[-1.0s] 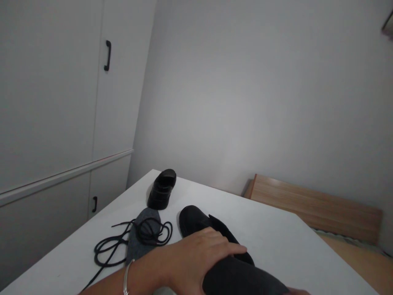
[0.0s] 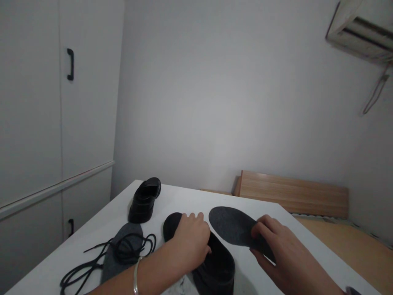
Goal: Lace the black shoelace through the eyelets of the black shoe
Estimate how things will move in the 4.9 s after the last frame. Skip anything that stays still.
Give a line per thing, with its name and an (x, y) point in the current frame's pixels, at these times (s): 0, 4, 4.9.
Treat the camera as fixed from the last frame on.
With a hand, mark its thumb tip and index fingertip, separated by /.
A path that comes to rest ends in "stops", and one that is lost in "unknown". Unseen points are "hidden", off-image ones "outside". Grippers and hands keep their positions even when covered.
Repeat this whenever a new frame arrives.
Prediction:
black lace-up shoe: (204, 256) (209, 243) (205, 249)
black shoelace: (131, 247) (131, 247) (142, 249)
left hand: (210, 249)/(203, 234) (204, 259)/(212, 223) (143, 245)/(144, 243)

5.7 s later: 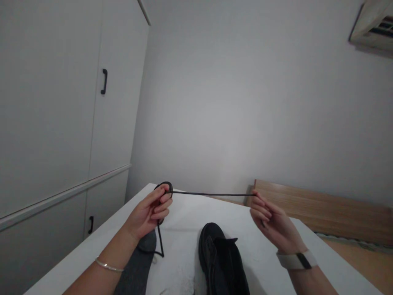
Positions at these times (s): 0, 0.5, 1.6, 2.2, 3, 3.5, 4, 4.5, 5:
black shoelace: (184, 193) (208, 187) (225, 220) stops
left hand: (167, 191)/(168, 189) (146, 183)/(148, 177) (143, 187)/(148, 189) (200, 222)/(203, 223) (194, 244)/(198, 247) (194, 245)/(200, 248) (196, 245)/(201, 246) (202, 240)/(205, 245) (203, 238)/(211, 240)
right hand: (258, 197)/(256, 194) (294, 218)/(299, 200) (308, 221)/(312, 224) (245, 235)/(238, 234) (241, 244)/(239, 246) (241, 246)/(240, 246) (239, 242)/(238, 244) (240, 248)/(238, 248) (241, 244)/(239, 246)

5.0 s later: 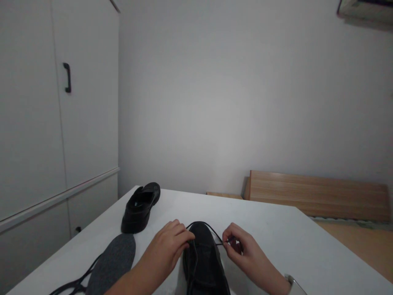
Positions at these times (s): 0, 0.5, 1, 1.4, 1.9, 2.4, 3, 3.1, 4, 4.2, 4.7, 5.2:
black lace-up shoe: (204, 262) (207, 261) (206, 262) (203, 268) (202, 271) (202, 271) (202, 271) (202, 271) (209, 273) (208, 273) (207, 268) (207, 268)
black shoelace: (201, 222) (206, 222) (211, 225) (209, 227) (203, 237) (201, 230) (204, 223) (203, 226) (203, 198) (214, 194) (222, 210) (206, 241)
left hand: (185, 242)/(194, 243) (200, 243)/(196, 251) (194, 239)/(198, 245) (200, 239)/(206, 242) (204, 222)/(206, 225) (200, 205)/(200, 206) (201, 202)/(199, 202) (201, 198)/(200, 196) (224, 266)/(220, 248) (219, 235)/(211, 213) (244, 152)/(246, 161) (130, 169)/(136, 172)
right hand: (227, 245)/(224, 247) (225, 246)/(222, 247) (221, 248)/(212, 250) (219, 252)/(210, 248) (206, 224)/(208, 225) (204, 217)/(207, 220) (210, 216)/(209, 219) (216, 207)/(214, 211) (241, 85)/(241, 86) (249, 95)/(252, 97) (253, 110)/(257, 115) (308, 192)/(304, 194)

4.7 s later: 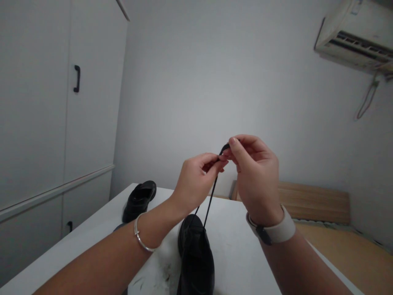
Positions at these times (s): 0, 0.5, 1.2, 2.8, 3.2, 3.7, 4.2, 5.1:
black lace-up shoe: (196, 257) (196, 257) (196, 257) (195, 247) stops
black shoelace: (211, 195) (198, 224) (197, 226) (167, 232) (207, 213) (207, 210) (205, 205) (197, 232)
left hand: (226, 161)/(228, 167) (139, 168)/(144, 170) (181, 216)/(182, 221) (193, 230)/(198, 235) (211, 173)/(212, 178) (218, 174)/(215, 176) (212, 177)/(211, 178) (179, 224)/(181, 230)
right hand: (231, 139)/(234, 141) (272, 191)/(272, 193) (209, 230)/(210, 234) (209, 233)/(198, 235) (218, 178)/(217, 182) (215, 175)/(215, 173) (216, 184)/(214, 175) (216, 233)/(213, 237)

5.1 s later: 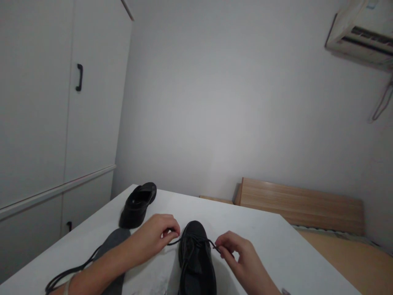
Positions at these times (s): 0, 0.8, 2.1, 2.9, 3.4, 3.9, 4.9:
black shoelace: (197, 243) (197, 244) hidden (205, 231) (201, 232) (196, 244) (200, 246)
left hand: (177, 233)/(180, 240) (185, 244)/(189, 251) (191, 246)/(199, 244) (216, 203)/(215, 204) (211, 208)/(212, 209) (182, 206)/(180, 207) (184, 253)/(190, 263)
right hand: (219, 245)/(215, 249) (218, 249)/(210, 253) (213, 247)/(199, 246) (214, 204)/(212, 211) (209, 213)/(206, 206) (235, 221)/(231, 221) (215, 257)/(204, 264)

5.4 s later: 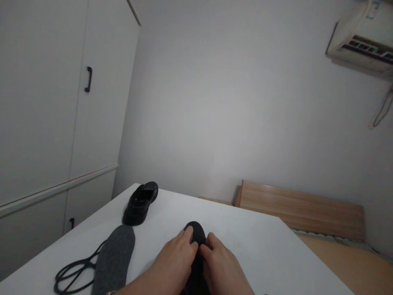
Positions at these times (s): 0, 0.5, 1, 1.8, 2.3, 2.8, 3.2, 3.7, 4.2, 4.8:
black lace-up shoe: (196, 264) (193, 256) stops
black shoelace: (199, 242) (198, 240) (198, 235) (199, 241) (196, 235) (195, 238) (196, 241) (195, 235) (198, 240) (199, 237)
left hand: (186, 259)/(197, 254) (200, 214)/(199, 217) (206, 232)/(204, 233) (198, 242)/(204, 244) (195, 226)/(195, 229) (191, 219)/(187, 227) (199, 237)/(195, 234) (201, 232)/(199, 240) (201, 234)/(199, 241) (200, 233)/(201, 243)
right hand: (212, 259)/(196, 257) (210, 221)/(207, 226) (205, 212)/(198, 216) (196, 238)/(194, 234) (206, 228)/(206, 230) (214, 224)/(214, 233) (209, 226)/(209, 235) (195, 237)/(196, 237) (213, 221)/(208, 225) (213, 220)/(209, 227)

